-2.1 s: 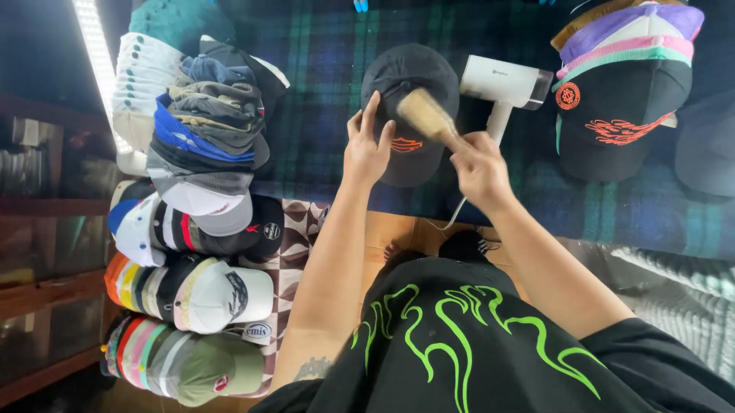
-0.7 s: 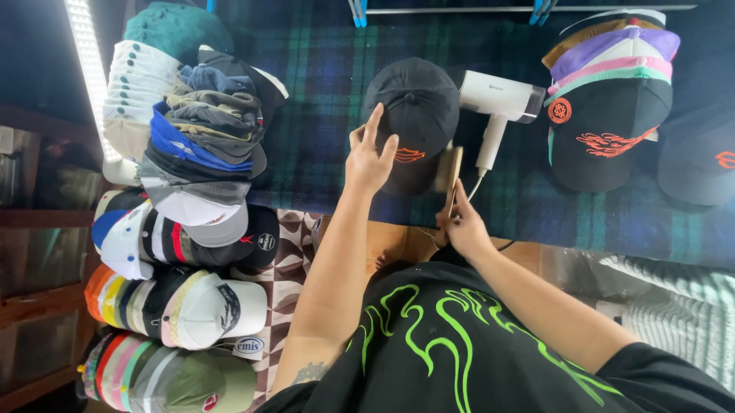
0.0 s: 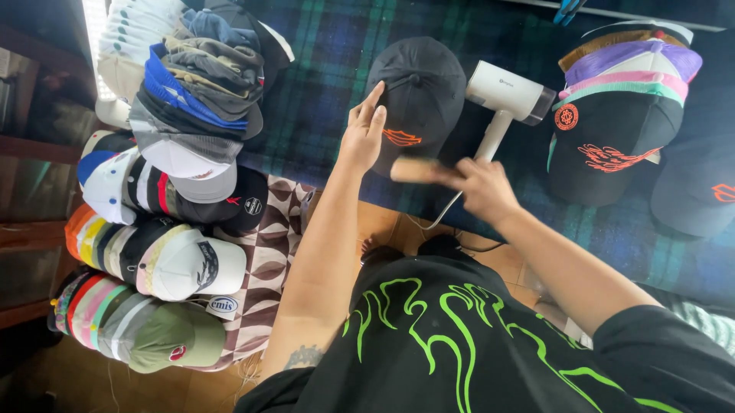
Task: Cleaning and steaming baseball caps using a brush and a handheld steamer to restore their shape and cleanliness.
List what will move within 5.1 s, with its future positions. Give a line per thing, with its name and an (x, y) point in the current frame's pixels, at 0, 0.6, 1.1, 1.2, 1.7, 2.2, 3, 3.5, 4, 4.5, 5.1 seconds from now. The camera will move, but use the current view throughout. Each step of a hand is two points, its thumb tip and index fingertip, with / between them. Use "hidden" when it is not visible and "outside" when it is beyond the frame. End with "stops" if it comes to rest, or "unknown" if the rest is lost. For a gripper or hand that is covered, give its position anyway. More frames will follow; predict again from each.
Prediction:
black cap with orange shield logo: (416, 103) (411, 108) (418, 105) (416, 105) (418, 107) (413, 107) (414, 110) (409, 121) (408, 119) (410, 112) (410, 108)
wooden brush: (430, 173) (397, 175) (295, 165) (287, 146) (178, 199) (273, 157) outside outside outside (461, 40) (504, 141)
left hand: (381, 108)/(382, 83) (338, 129)/(351, 123) (339, 164)/(371, 158) (338, 165)/(373, 160) (342, 163)/(379, 166) (344, 158)/(377, 166) (352, 137)/(369, 137) (364, 143)/(366, 137) (365, 144)/(373, 142) (369, 155)/(372, 153) (377, 166)/(372, 169)
right hand: (464, 186)/(450, 184) (457, 174)/(430, 158) (396, 178)/(377, 151) (378, 156)/(360, 132) (419, 208)/(404, 181) (418, 177)/(444, 154) (458, 155)/(471, 125) (461, 81)/(448, 61) (430, 50)/(416, 41) (492, 131)/(490, 112) (530, 199)/(551, 180)

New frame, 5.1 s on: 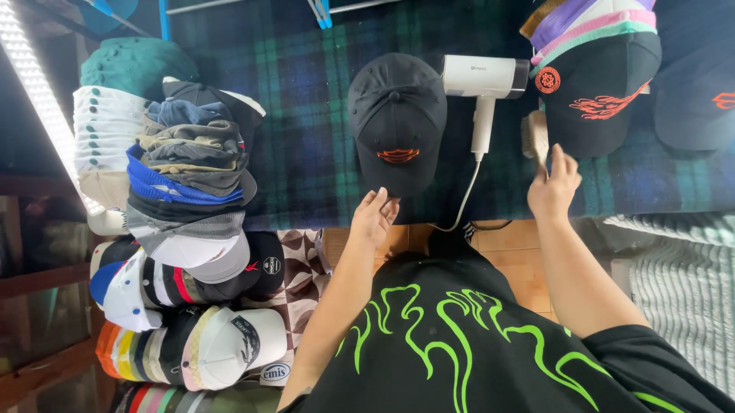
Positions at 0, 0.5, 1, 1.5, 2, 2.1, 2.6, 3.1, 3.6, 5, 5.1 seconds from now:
black cap with orange shield logo: (397, 124) (399, 120) (401, 122) (396, 123) (397, 129) (395, 132) (397, 130) (397, 123) (407, 147) (397, 127) (397, 124)
wooden brush: (537, 143) (531, 163) stops
white handheld steamer: (485, 80) (484, 77) (506, 87) (506, 41) (459, 22) (431, 42) (329, 56) (296, 64) (275, 174) (336, 34) (339, 27)
left hand: (384, 188)/(380, 193) (387, 207)/(391, 201) (390, 187)/(383, 189) (397, 174)/(390, 176) (394, 182)/(389, 180) (392, 181)/(387, 178) (380, 193)/(372, 188) (382, 193)/(376, 187) (384, 192)/(378, 185) (407, 193)/(403, 189) (413, 194)/(411, 191)
right hand: (542, 168)/(557, 145) (470, 139)/(500, 111) (504, 154)/(509, 144) (510, 128)/(523, 85) (502, 111)/(499, 47) (495, 105)/(478, 46) (423, 52)/(365, 25) (360, 35)/(307, 21) (322, 137)/(312, 144) unknown

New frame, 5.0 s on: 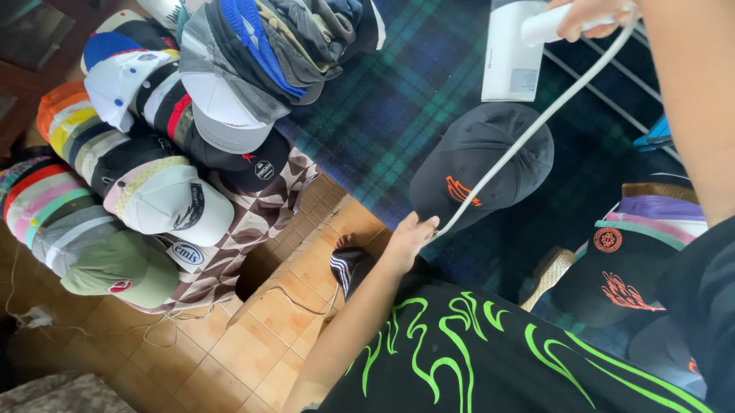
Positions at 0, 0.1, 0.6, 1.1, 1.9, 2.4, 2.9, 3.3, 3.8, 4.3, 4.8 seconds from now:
white handheld steamer: (519, 51) (525, 47) (596, 92) (606, 177) (560, 237) (545, 244) (474, 261) (411, 220) (398, 161) (455, 244) (506, 261)
left hand: (436, 219)/(434, 211) (442, 224)/(439, 219) (449, 222)/(445, 226) (452, 202)/(439, 203) (441, 205)/(415, 206) (425, 189)/(419, 183) (419, 192)/(418, 184) (401, 174)/(416, 189) (384, 173)/(411, 191) (391, 172)/(413, 189) (401, 172)/(414, 185)

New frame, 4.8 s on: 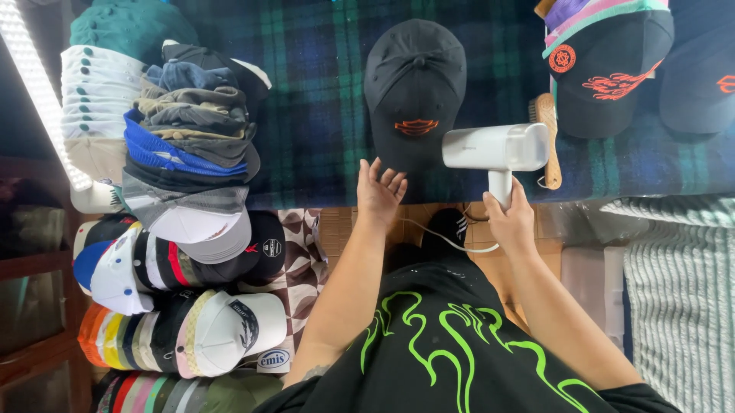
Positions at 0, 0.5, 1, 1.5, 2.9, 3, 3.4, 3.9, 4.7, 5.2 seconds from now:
black cap with orange shield logo: (416, 96) (412, 98) (412, 102) (413, 100) (353, 33) (353, 27) (338, 14) outside outside outside
white handheld steamer: (497, 149) (512, 95) (491, 47) (498, 48) (495, 52) (494, 54) (502, 48) outside (501, 20) (504, 38)
left hand: (361, 160)/(381, 160) (374, 145)/(375, 142) (376, 142)/(370, 135) (375, 132)/(369, 124) (382, 84)/(375, 103) (383, 78)/(373, 100) (376, 56)/(361, 80) (389, 35)/(375, 39) (379, 35)/(379, 26) (382, 29)/(388, 20)
right hand: (488, 195)/(508, 178) (505, 139)/(512, 132) (488, 82)/(491, 85) (485, 116)/(503, 78) (498, 100)/(522, 70) (488, 106)/(515, 77) (495, 101)/(501, 92) (531, 77)/(550, 33) (518, 85)/(531, 46) (521, 100)/(536, 57)

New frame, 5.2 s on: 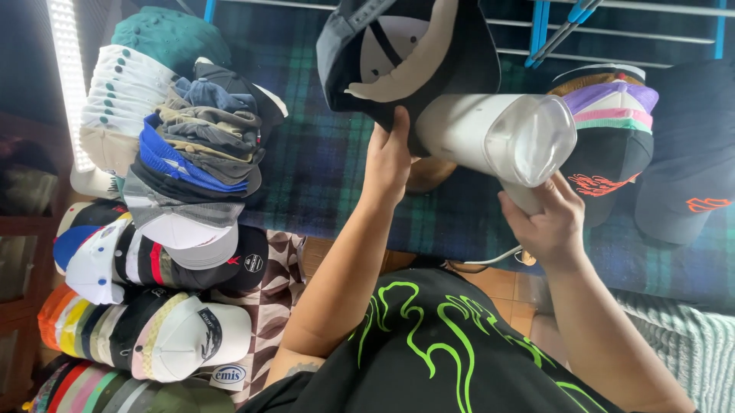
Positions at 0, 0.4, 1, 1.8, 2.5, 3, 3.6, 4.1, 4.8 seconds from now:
black cap with orange shield logo: (407, 60) (433, 45) (403, 52) (417, 46) (476, 38) (467, 23) (508, 14) (503, 20) (534, 9)
white handheld steamer: (498, 138) (493, 120) (480, 149) (532, 108) (592, 64) (559, 96) (586, 71) (631, 61) (606, 87)
left hand: (394, 108)/(402, 98) (397, 112)/(426, 106) (390, 113)/(402, 109) (422, 124)/(428, 105) (465, 119)/(464, 96) (466, 124)/(463, 91) (475, 127)/(460, 103) (473, 126)/(471, 86) (480, 124)/(480, 86)
right hand: (506, 192)/(522, 161) (492, 192)/(514, 155) (499, 196)/(510, 171) (543, 164)/(555, 134) (578, 138)/(605, 100) (545, 169)/(577, 126) (554, 159)/(598, 107) (593, 131)/(633, 92) (564, 163)/(608, 122)

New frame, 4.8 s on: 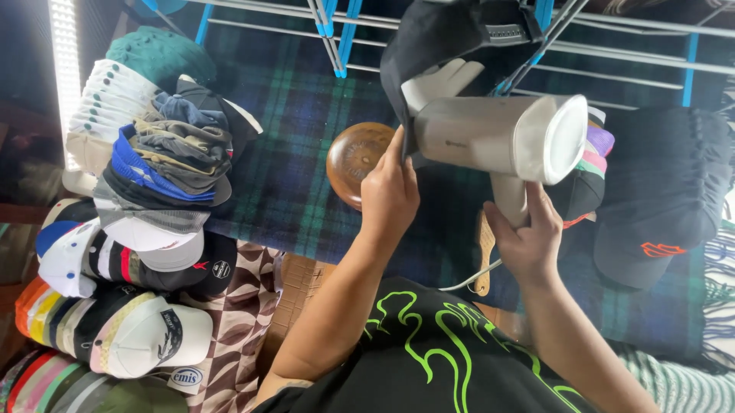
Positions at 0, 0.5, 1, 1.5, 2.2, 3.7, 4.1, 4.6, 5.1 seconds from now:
black cap with orange shield logo: (450, 60) (407, 86) (313, 115) (312, 186) (367, 245) (442, 151) (406, 143) (411, 138) (363, 107)
white handheld steamer: (502, 139) (486, 160) (459, 166) (449, 162) (438, 179) stops
left hand: (406, 161)/(404, 126) (372, 162)/(364, 130) (299, 182)/(290, 158) (279, 238)/(283, 222) (330, 267)/(330, 259) (385, 118)/(387, 96) (368, 79)/(381, 75) (357, 147)/(394, 133) (318, 158)/(326, 147)
right hand: (489, 203)/(525, 169) (480, 214)/(511, 183) (454, 204)/(480, 185) (442, 192)/(465, 178) (372, 289)/(347, 284) (536, 183)/(496, 175) (531, 175)/(514, 175) (489, 166)/(454, 165) (431, 144)/(454, 96)

